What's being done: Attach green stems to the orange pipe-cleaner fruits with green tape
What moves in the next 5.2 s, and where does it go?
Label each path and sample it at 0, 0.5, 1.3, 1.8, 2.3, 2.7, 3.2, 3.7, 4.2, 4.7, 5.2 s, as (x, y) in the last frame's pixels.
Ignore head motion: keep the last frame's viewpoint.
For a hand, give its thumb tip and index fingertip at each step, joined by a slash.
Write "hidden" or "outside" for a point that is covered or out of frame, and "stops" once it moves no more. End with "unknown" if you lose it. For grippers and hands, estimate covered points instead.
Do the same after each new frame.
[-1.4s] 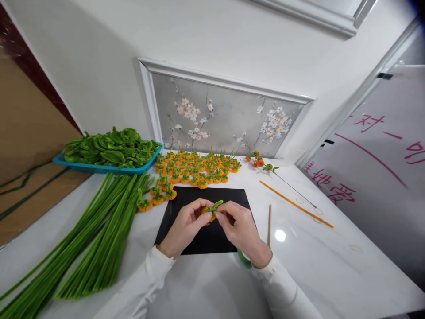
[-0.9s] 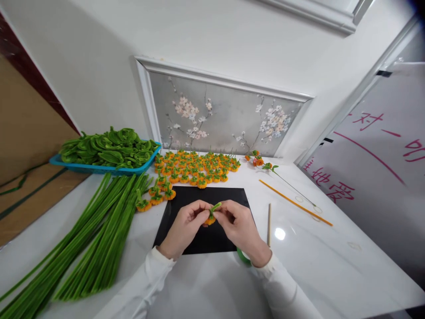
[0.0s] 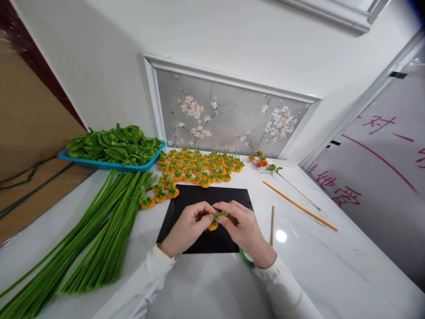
orange pipe-cleaner fruit with green stem: (214, 222) (215, 220) (215, 220) (216, 209) (216, 217) (215, 214) (217, 216) (218, 214) (211, 216) (212, 223) (213, 227)
left hand: (216, 215)/(217, 219) (216, 212)/(214, 218) (216, 211)/(219, 213) (219, 214)/(218, 205) (215, 204)/(220, 215) (223, 221)/(223, 210) (218, 208)/(220, 211) (224, 227)/(224, 211) (214, 223)/(220, 219) (220, 214)/(214, 221) (220, 220)/(217, 228)
right hand: (221, 215)/(212, 210) (221, 216)/(218, 217) (222, 215)/(219, 219) (224, 211)/(222, 214) (224, 213)/(220, 218) (223, 214)/(222, 221) (224, 212)/(220, 217) (225, 213)/(222, 218) (220, 216)/(221, 224) (222, 216)/(218, 216) (218, 221)/(220, 226)

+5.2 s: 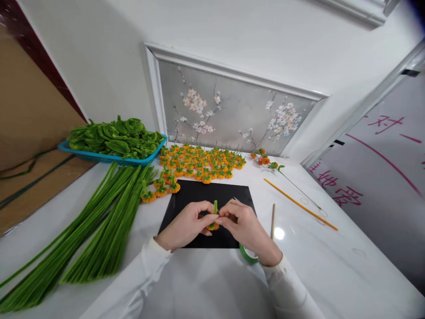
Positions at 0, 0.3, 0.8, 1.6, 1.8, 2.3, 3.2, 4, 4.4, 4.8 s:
orange pipe-cleaner fruit with green stem: (214, 222) (212, 228) (210, 231) (207, 237) (207, 242) (217, 212) (215, 213) (212, 212) (211, 215) (214, 224)
left hand: (221, 215)/(217, 223) (220, 219)/(218, 228) (218, 219)/(212, 231) (209, 196)/(212, 234) (208, 196)/(213, 239) (226, 229)/(220, 209) (222, 222)/(224, 212) (220, 220)/(217, 219) (222, 226)/(217, 220) (220, 223)/(215, 226)
right hand: (219, 217)/(220, 221) (219, 219)/(218, 226) (217, 221)/(216, 226) (214, 233)/(211, 218) (212, 240)/(211, 240) (224, 211)/(224, 215) (223, 212)/(223, 217) (221, 214)/(220, 216) stops

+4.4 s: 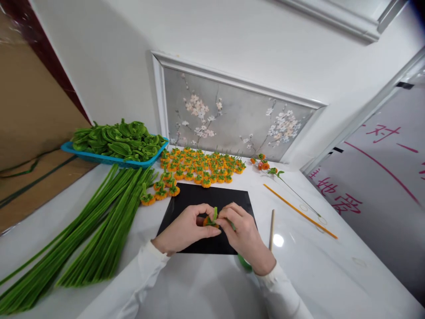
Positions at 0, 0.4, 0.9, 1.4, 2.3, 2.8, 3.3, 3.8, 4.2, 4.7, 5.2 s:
orange pipe-cleaner fruit with green stem: (211, 220) (214, 229) (213, 235) (215, 223) (218, 218) (214, 215) (214, 218) (214, 226) (214, 230) (214, 219) (211, 234)
left hand: (221, 231)/(217, 225) (220, 228)/(214, 231) (220, 231)/(217, 237) (224, 245)/(222, 211) (229, 232)/(222, 209) (218, 220)/(224, 216) (223, 220)/(220, 221) (224, 222)/(220, 228) (222, 217)/(221, 215) (222, 223)/(221, 222) (217, 224)/(217, 232)
right hand: (221, 217)/(217, 223) (221, 221)/(218, 223) (219, 225)/(211, 222) (224, 218)/(223, 225) (226, 215)/(228, 223) (224, 215)/(226, 223) (224, 216)/(221, 224) (217, 224)/(220, 228) (220, 223)/(218, 226) (224, 217)/(222, 223) (223, 221)/(217, 228)

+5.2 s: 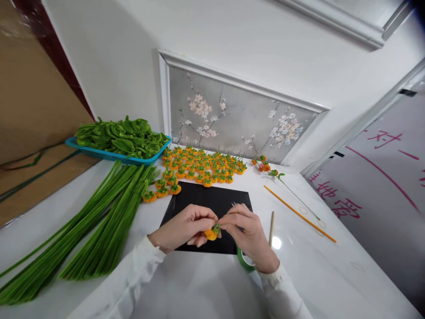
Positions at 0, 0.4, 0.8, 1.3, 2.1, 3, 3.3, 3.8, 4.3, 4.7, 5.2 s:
orange pipe-cleaner fruit with green stem: (212, 232) (215, 216) (215, 217) (215, 225) (215, 223) (212, 228) (213, 233) (215, 235) (213, 226) (213, 229) (215, 224)
left hand: (218, 223)/(218, 231) (224, 231)/(221, 213) (221, 220)/(226, 220) (218, 210)/(222, 212) (222, 222)/(219, 225) (219, 217)/(217, 227) (221, 221)/(221, 231) (226, 225)/(218, 233) (220, 219)/(217, 227) (221, 220)/(222, 232) (217, 217)/(219, 199)
right hand: (224, 220)/(218, 226) (227, 215)/(224, 219) (225, 218)/(225, 221) (225, 219)/(224, 223) (226, 218)/(222, 223) (227, 218)/(223, 209) (225, 221)/(217, 213) (224, 216)/(217, 221) (225, 218)/(219, 206) (222, 217)/(217, 222) (223, 216)/(222, 217)

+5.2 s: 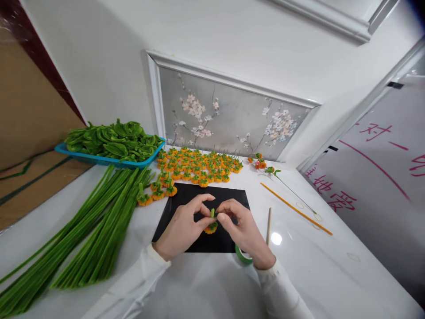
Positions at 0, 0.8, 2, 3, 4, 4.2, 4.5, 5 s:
orange pipe-cleaner fruit with green stem: (211, 225) (211, 238) (209, 228) (208, 219) (209, 202) stops
left hand: (213, 217)/(215, 200) (218, 227)/(210, 183) (213, 215)/(217, 221) (213, 219)/(219, 218) (213, 201)/(217, 202) (217, 197)/(216, 201) (212, 196)/(212, 200) (218, 204)/(217, 201)
right hand: (218, 216)/(218, 217) (217, 226)/(214, 230) (221, 218)/(218, 222) (220, 216)/(220, 220) (220, 200)/(218, 203) (217, 196)/(216, 199) (217, 200)/(216, 202) (218, 199)/(218, 203)

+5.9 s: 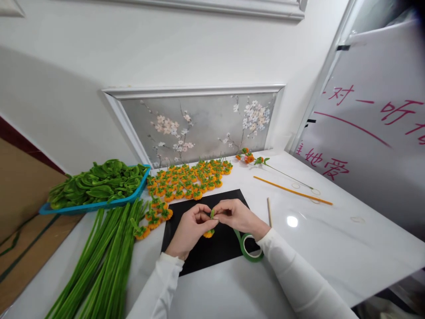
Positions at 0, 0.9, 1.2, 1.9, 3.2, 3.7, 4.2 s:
orange pipe-cleaner fruit with green stem: (209, 229) (210, 231) (210, 231) (206, 220) (209, 226) (208, 234) (208, 225)
left hand: (219, 221)/(212, 213) (218, 218)/(217, 224) (217, 217)/(217, 222) (220, 220)/(215, 220) (215, 220)/(217, 210) (216, 224)/(218, 209) (212, 224)/(215, 204)

